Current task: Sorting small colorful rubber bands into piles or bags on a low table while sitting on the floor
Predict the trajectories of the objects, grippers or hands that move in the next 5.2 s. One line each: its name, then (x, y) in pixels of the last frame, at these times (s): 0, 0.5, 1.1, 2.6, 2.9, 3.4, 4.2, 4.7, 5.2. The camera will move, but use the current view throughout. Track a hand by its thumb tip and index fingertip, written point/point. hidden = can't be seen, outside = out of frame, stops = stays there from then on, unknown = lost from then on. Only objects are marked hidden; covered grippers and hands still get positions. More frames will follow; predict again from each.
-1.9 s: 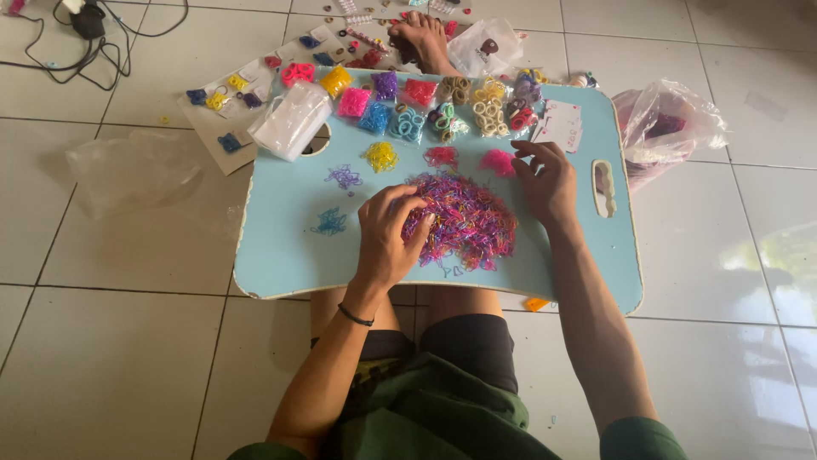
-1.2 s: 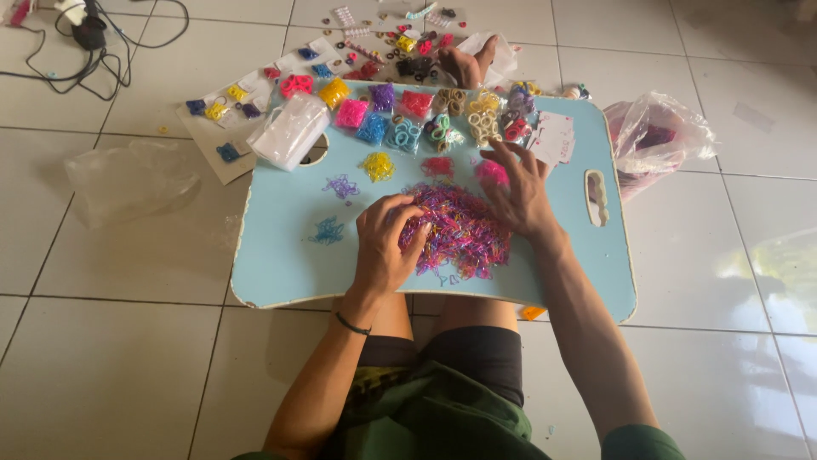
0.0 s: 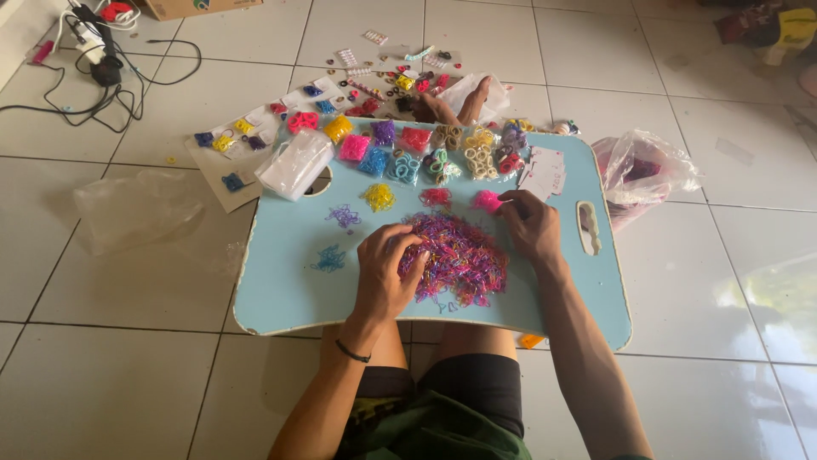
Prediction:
left hand: (427, 256)/(420, 242) (425, 255)/(420, 241) (453, 281)/(445, 241) (444, 273)/(432, 231) (443, 272)/(427, 226) (437, 271)/(421, 226) (440, 270)/(423, 225) (437, 264)/(423, 225) (439, 268)/(439, 239)
right hand: (503, 207)/(499, 199) (470, 212)/(475, 183) (497, 195)/(504, 202) (507, 194)/(513, 211) (509, 193)/(513, 210) (515, 252)/(515, 245) (481, 284)/(492, 249) (499, 273)/(512, 252) (482, 274)/(492, 253)

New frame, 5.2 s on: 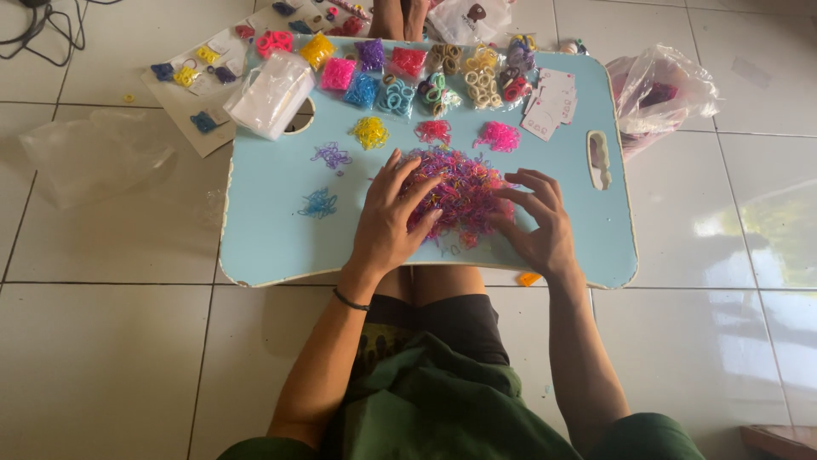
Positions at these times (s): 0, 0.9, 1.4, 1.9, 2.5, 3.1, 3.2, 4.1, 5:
left hand: (439, 209)/(439, 177) (426, 201)/(427, 172) (426, 197)/(425, 187) (418, 192)/(421, 190) (419, 194)/(420, 191) (419, 194)/(418, 193) (421, 195)/(420, 193) (422, 198)/(423, 194) (420, 198)/(420, 184)
right hand: (487, 214)/(498, 191) (460, 182)/(463, 172) (434, 195)/(436, 184) (436, 194)/(439, 183) (452, 185)/(451, 174) (438, 200)/(448, 188) (439, 199)/(449, 188) (440, 187)/(443, 178) (428, 198)/(421, 191)

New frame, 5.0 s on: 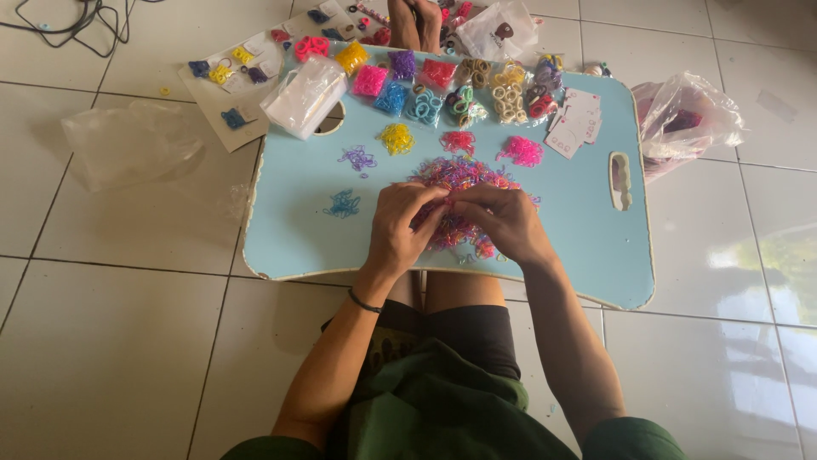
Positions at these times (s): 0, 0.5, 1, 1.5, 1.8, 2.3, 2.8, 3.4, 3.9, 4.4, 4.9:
small pink rubber band: (451, 197) (448, 203) (445, 200) (445, 201) (443, 200) (500, 163) hidden hidden hidden hidden hidden
right hand: (453, 206)/(446, 199) (451, 216)/(449, 202) (455, 204)/(451, 194) (452, 209)/(451, 186) (446, 209)/(445, 201) (503, 168)/(502, 164) (542, 148)/(540, 143) (534, 166)/(543, 163) (529, 169)/(539, 168) (512, 174)/(512, 172) (494, 179)/(494, 168)

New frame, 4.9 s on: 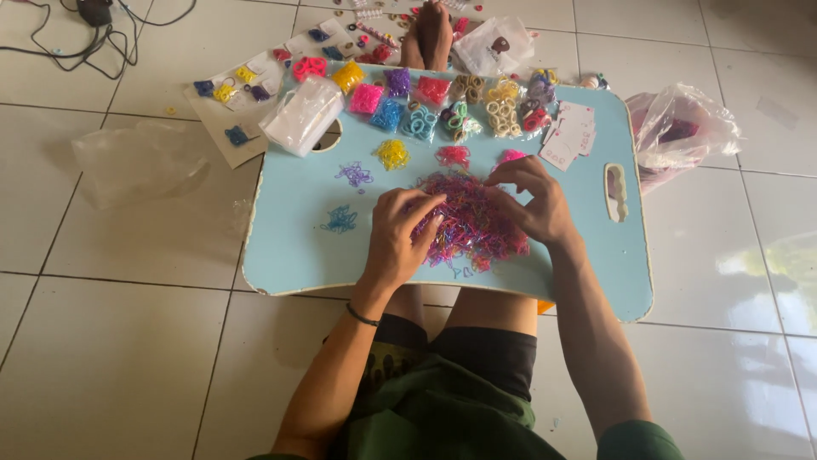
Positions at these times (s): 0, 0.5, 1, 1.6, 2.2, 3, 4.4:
left hand: (436, 215)/(442, 195) (438, 214)/(439, 192) (435, 213)/(438, 191) (414, 205)/(419, 198) (427, 237)/(422, 220) (406, 220)/(406, 215) (408, 222)/(409, 217)
right hand: (488, 193)/(487, 182) (449, 214)/(454, 200) (472, 195)/(466, 190) (483, 185)/(485, 190) (489, 178)/(493, 185) stops

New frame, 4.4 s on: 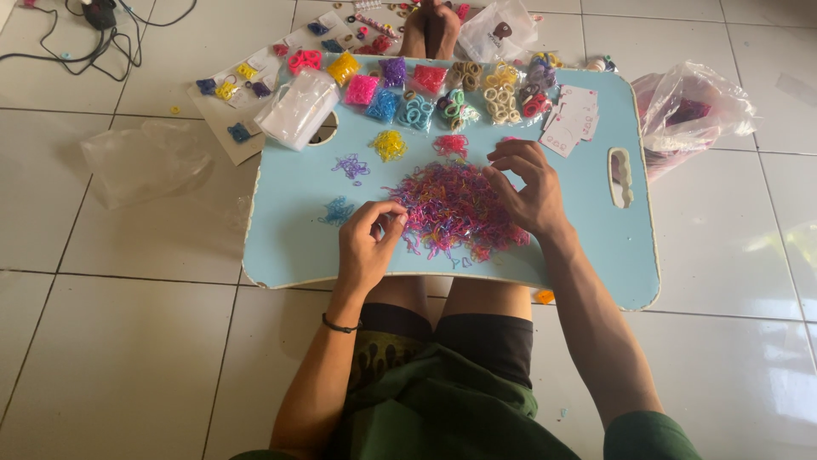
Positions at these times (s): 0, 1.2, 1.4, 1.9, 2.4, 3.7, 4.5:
left hand: (403, 216)/(404, 211) (410, 224)/(407, 196) (412, 224)/(407, 192) (414, 229)/(410, 204) (452, 167)/(456, 158) (458, 157)/(463, 150) (457, 158)/(459, 153)
right hand: (483, 167)/(490, 174) (422, 216)/(417, 202) (423, 213)/(420, 206) (433, 198)/(436, 191) (472, 164)/(468, 160) (471, 165)/(471, 160) (461, 166)/(465, 159)

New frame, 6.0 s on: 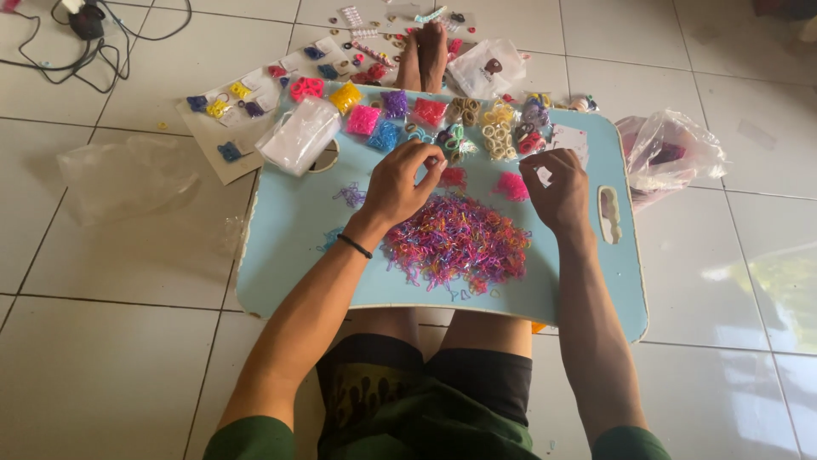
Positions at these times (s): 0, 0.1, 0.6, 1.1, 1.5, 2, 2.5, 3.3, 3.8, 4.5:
left hand: (441, 162)/(442, 160) (439, 160)/(439, 157) (272, 62)/(281, 66) (274, 96)/(277, 105) (270, 97)/(270, 98) (443, 163)/(443, 146) (432, 162)/(433, 142) (439, 169)/(440, 145) (429, 167)/(434, 154) (421, 145)/(411, 160)
right hand: (523, 167)/(522, 164) (522, 165)/(521, 160) (524, 163)/(525, 158) (587, 198)/(595, 183) (621, 249)/(641, 244) (616, 243)/(632, 249) (616, 236)/(630, 246) (618, 226)/(637, 244) (555, 211)/(561, 193) (498, 261)/(492, 254)

